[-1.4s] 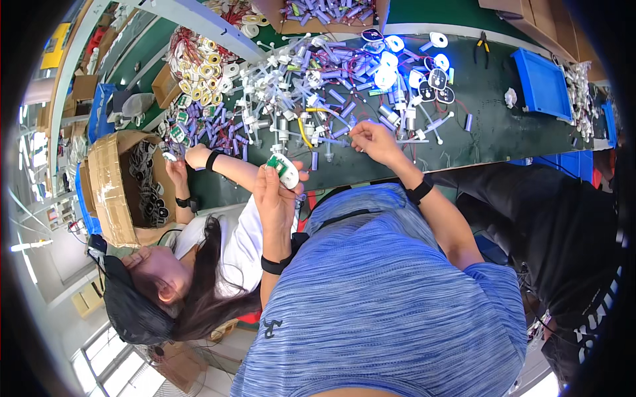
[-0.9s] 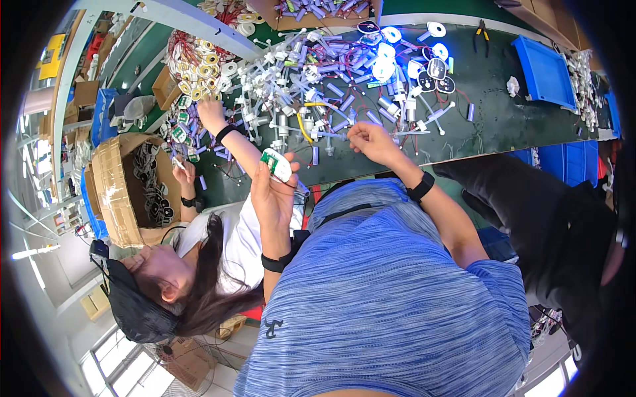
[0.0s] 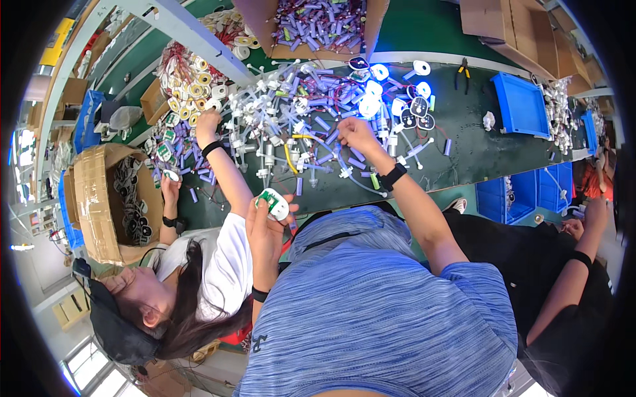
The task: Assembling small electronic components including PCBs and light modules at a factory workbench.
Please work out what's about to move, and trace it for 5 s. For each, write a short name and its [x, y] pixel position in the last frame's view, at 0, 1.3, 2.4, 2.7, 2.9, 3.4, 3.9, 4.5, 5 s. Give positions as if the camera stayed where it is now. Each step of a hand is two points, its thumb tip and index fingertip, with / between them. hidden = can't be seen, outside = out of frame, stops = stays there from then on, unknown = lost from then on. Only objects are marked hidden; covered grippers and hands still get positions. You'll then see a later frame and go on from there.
white oval cover with green circuit board: [273, 203] [278, 201] [285, 239] [276, 248] [267, 252] [266, 263] [273, 252] [275, 250] [274, 265]
small pump with clear tubes: hidden [414, 101] [282, 204] [269, 224] [257, 232] [261, 249] [271, 238] [275, 234] [270, 249]
left hand: [261, 200]/[272, 194] [268, 196]/[279, 193] [281, 205]/[291, 199] [273, 218]/[280, 212] [257, 224]/[270, 221] [264, 233]/[279, 232] [274, 223]/[289, 227] [279, 220]/[292, 217] [276, 236]/[289, 234]
right hand: [340, 129]/[339, 128] [414, 95]/[418, 97] [291, 222]/[284, 180] [282, 237]/[268, 197] [272, 164]/[273, 161] [268, 115]/[271, 117] [284, 121]/[277, 119] [315, 136]/[310, 131] [273, 166]/[280, 166]

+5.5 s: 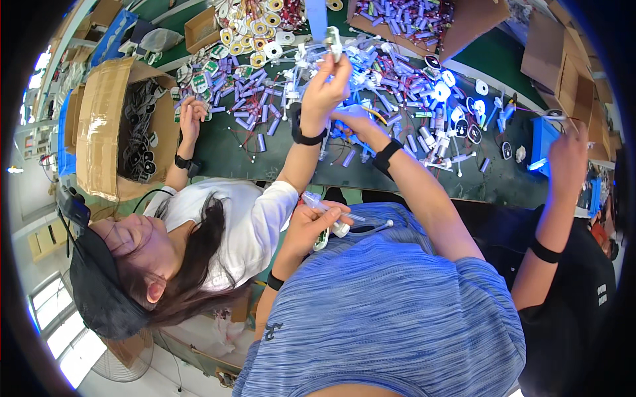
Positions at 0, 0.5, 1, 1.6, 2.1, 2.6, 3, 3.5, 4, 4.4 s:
white oval cover with green circuit board: [321, 239] [331, 229] [316, 150] [339, 144] [393, 180] [395, 190] [396, 197] [405, 208] [403, 199] [406, 184]
small pump with clear tubes: [333, 221] [347, 213] [334, 142] [363, 140] stops
small pump with clear tubes: hidden [387, 151] [417, 182] [404, 154] stops
small pump with clear tubes and wire lead: hidden [398, 120] [443, 150] [435, 211] [455, 210] [475, 210] hidden hidden hidden hidden
left hand: [339, 209]/[346, 209] [350, 199]/[356, 207] [322, 122]/[331, 127] [337, 121]/[344, 127] [409, 165]/[407, 163] [416, 183]/[412, 181] [416, 181]/[412, 182] [414, 194]/[418, 181] [415, 187]/[412, 181] [404, 177]/[408, 166]
right hand: [328, 115]/[335, 123] [401, 129]/[383, 123] [454, 149]/[432, 148] [433, 182]/[421, 186] [431, 193]/[417, 195] [434, 194]/[433, 187] [427, 194]/[429, 190] [431, 193]/[435, 190] [427, 194]/[431, 191] [421, 193]/[426, 190]

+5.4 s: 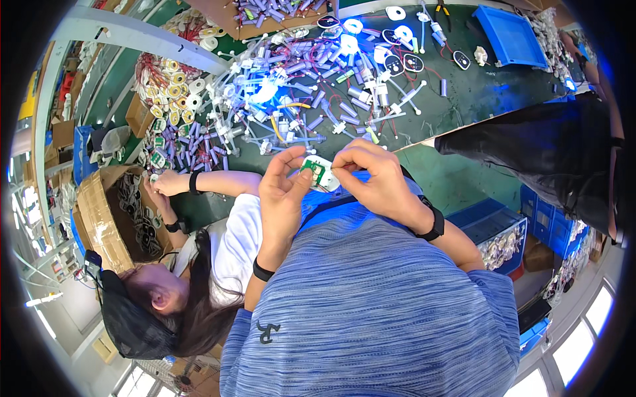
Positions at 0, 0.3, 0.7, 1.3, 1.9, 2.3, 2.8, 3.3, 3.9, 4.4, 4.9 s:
white oval cover with green circuit board: [319, 173] [317, 169] [315, 172] [309, 175] [272, 180] [270, 181] [290, 210] [264, 218] [270, 172] [296, 159] [299, 152]
small pump with clear tubes and wire lead: hidden hidden hidden hidden [311, 161] [307, 159] [314, 186] [277, 195] [292, 157] [323, 152] [325, 147]
yellow-handled cutting pliers: [278, 116] [278, 116] [278, 116] [278, 116] [278, 116] [278, 116] [278, 116] [285, 113] [315, 190] [334, 180] [342, 173]
left hand: [309, 173]/[303, 150] [306, 169]/[307, 153] [310, 173]/[313, 157] [306, 181]/[303, 161] [257, 186]/[275, 174] [253, 188]/[270, 176] [283, 215]/[295, 204] [257, 224]/[268, 210] [265, 179]/[272, 167] [292, 167]/[297, 158] [298, 161]/[302, 150]
right hand: [340, 172]/[339, 166] [338, 170]/[339, 164] [338, 171]/[339, 167] [324, 174]/[327, 171] [364, 124]/[358, 118] [328, 166]/[322, 153] [279, 130]/[279, 124] [282, 124]/[283, 100] [326, 200]/[306, 201] [341, 191]/[324, 195] [348, 184]/[332, 191]

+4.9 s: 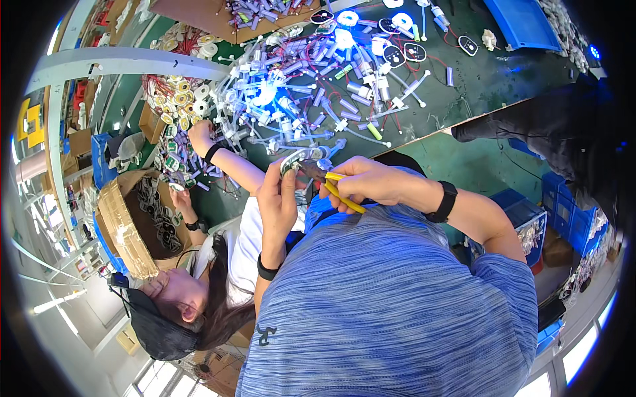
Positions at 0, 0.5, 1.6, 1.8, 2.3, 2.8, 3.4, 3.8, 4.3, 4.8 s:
white oval cover with green circuit board: [292, 162] [296, 147] [305, 154] [305, 171] [295, 194] [286, 188] [298, 173] [301, 172] stops
yellow-handled cutting pliers: [332, 183] [332, 166] [318, 156] [272, 119] [266, 133] stops
left hand: [292, 171]/[296, 159] [296, 154]/[298, 148] [301, 162]/[305, 157] [298, 181]/[302, 176] [284, 198]/[298, 188] [273, 191]/[275, 172] [294, 180]/[303, 175] [291, 176]/[300, 163] [297, 175]/[303, 156] [295, 181]/[299, 162]
right hand: [340, 192]/[326, 198] [333, 171]/[327, 176] [316, 147]/[308, 164] [273, 129]/[283, 126] [279, 181]/[276, 183] [315, 169]/[311, 163] [311, 180]/[311, 174] [316, 171]/[319, 167] [322, 171]/[326, 167] [322, 179]/[326, 176]

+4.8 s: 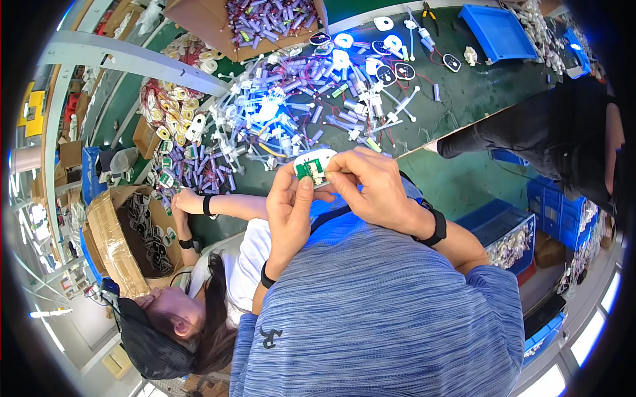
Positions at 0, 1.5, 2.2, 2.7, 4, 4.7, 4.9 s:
white oval cover with green circuit board: [315, 168] [285, 195] [268, 203] [263, 210] [270, 191] [321, 182] [323, 184]
white LED light module with red wire: hidden hidden hidden [183, 118] [344, 148] hidden hidden
left hand: [308, 177]/[311, 160] [281, 203]/[289, 191] [262, 212]/[272, 206] [253, 214]/[262, 206] [235, 179]/[265, 183] [310, 169]/[320, 176] [317, 173]/[325, 176]
right hand: [334, 175]/[339, 171] [296, 199]/[296, 195] [184, 127]/[188, 125] [177, 115]/[182, 113] [331, 107]/[328, 108] [356, 162]/[350, 153] [330, 177]/[332, 167]

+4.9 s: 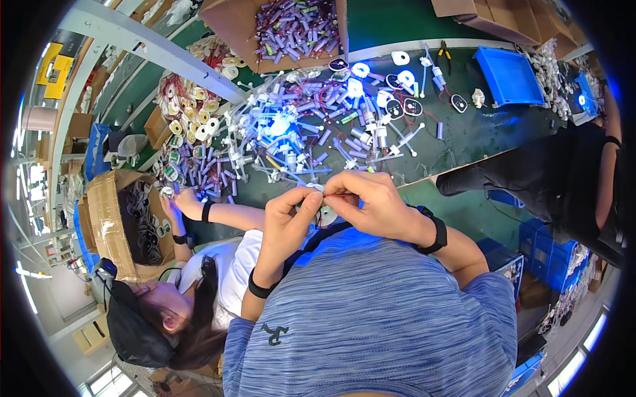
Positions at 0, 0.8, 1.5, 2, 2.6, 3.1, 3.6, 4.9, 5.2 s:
white oval cover with green circuit board: [322, 206] [302, 198] [302, 201] [282, 171] [319, 111] [333, 137] [410, 120] [499, 76] [498, 77]
small pump with clear tubes and wire lead: hidden hidden hidden [305, 196] [345, 183] [355, 180] [441, 173] [499, 96] [500, 97]
white LED light module with red wire: hidden hidden hidden hidden [392, 153] [380, 193] [458, 157] [502, 94] [502, 96]
left hand: [318, 196]/[325, 199] [295, 204]/[299, 186] [297, 211]/[294, 189] [284, 181]/[282, 157] [292, 117]/[311, 101] [297, 130]/[318, 115] [397, 115]/[403, 106] [499, 74]/[495, 74] [499, 75]/[495, 75]
right hand: [329, 201]/[333, 193] [318, 198]/[320, 192] [317, 199]/[316, 195] [301, 165]/[302, 163] [400, 137]/[391, 125] [397, 165]/[376, 152] [465, 152]/[459, 141] [508, 93]/[502, 89] [509, 94]/[501, 90]

